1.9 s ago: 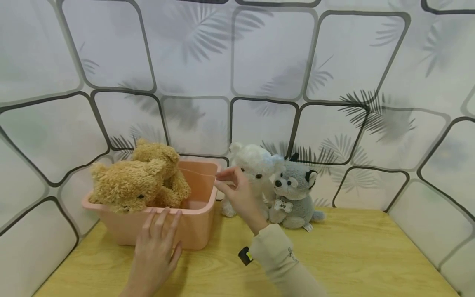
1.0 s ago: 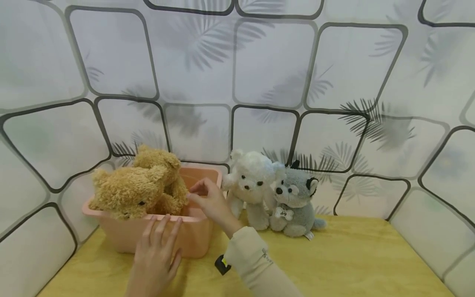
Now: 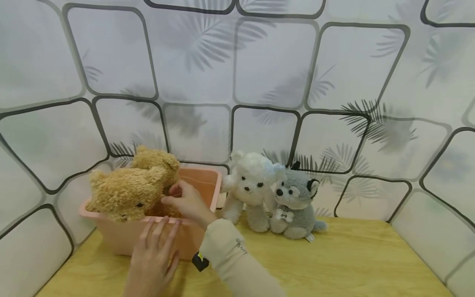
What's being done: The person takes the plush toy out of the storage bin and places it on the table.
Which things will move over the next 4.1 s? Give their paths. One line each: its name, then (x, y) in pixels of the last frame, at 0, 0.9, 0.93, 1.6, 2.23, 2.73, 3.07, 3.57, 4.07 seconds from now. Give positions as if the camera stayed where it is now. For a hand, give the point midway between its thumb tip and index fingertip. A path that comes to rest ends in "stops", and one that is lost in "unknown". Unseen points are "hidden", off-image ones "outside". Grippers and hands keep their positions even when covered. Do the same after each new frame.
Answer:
tan teddy bear: (128, 196) (128, 196) (128, 196) (134, 200) (136, 185) (162, 168) (171, 168) (183, 170) (198, 171)
right hand: (166, 197) (152, 206) (153, 207) (163, 204) (163, 202) (176, 181) (184, 179) (196, 180) (211, 183)

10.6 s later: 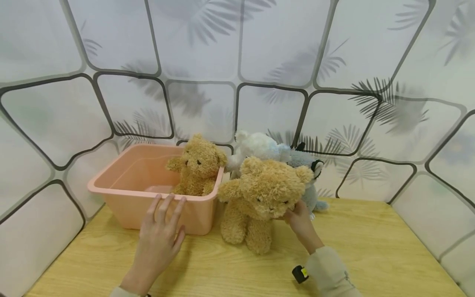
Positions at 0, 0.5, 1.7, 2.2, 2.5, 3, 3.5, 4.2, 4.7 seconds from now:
tan teddy bear: (261, 199) (262, 198) (279, 201) (280, 203) stops
left hand: (184, 210) (184, 211) (185, 222) stops
right hand: (281, 201) (279, 197) (281, 191) (287, 194) (291, 200) (287, 215) (266, 218) (236, 212) (227, 200)

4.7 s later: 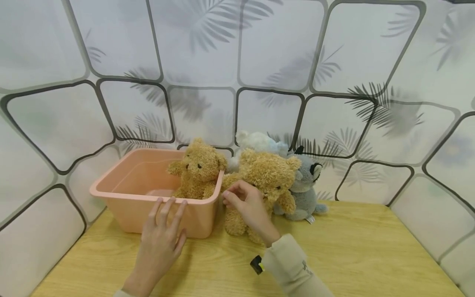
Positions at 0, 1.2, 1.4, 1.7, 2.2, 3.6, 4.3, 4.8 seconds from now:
tan teddy bear: (198, 172) (198, 172) (198, 172) (198, 172) (195, 171) (176, 170) (174, 165) (178, 149)
right hand: (224, 194) (206, 175) (203, 172) (201, 171) (199, 161) (186, 183) (186, 182) (190, 157)

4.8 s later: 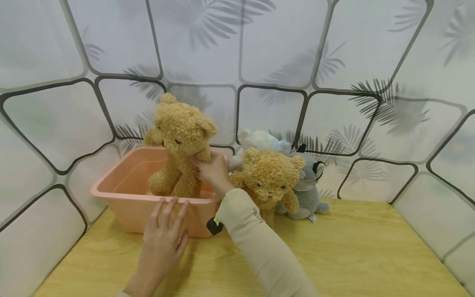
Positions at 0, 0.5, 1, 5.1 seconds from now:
tan teddy bear: (179, 148) (186, 150) (201, 152) hidden
right hand: (191, 156) (198, 156) (213, 170) unknown

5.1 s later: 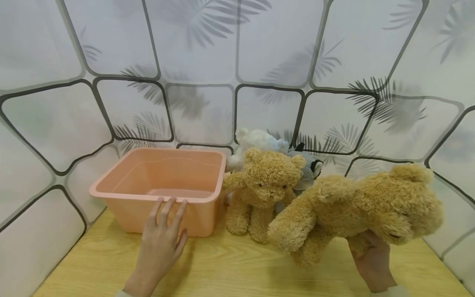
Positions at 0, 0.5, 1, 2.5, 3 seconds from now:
tan teddy bear: hidden hidden (338, 203) (321, 202) (323, 202)

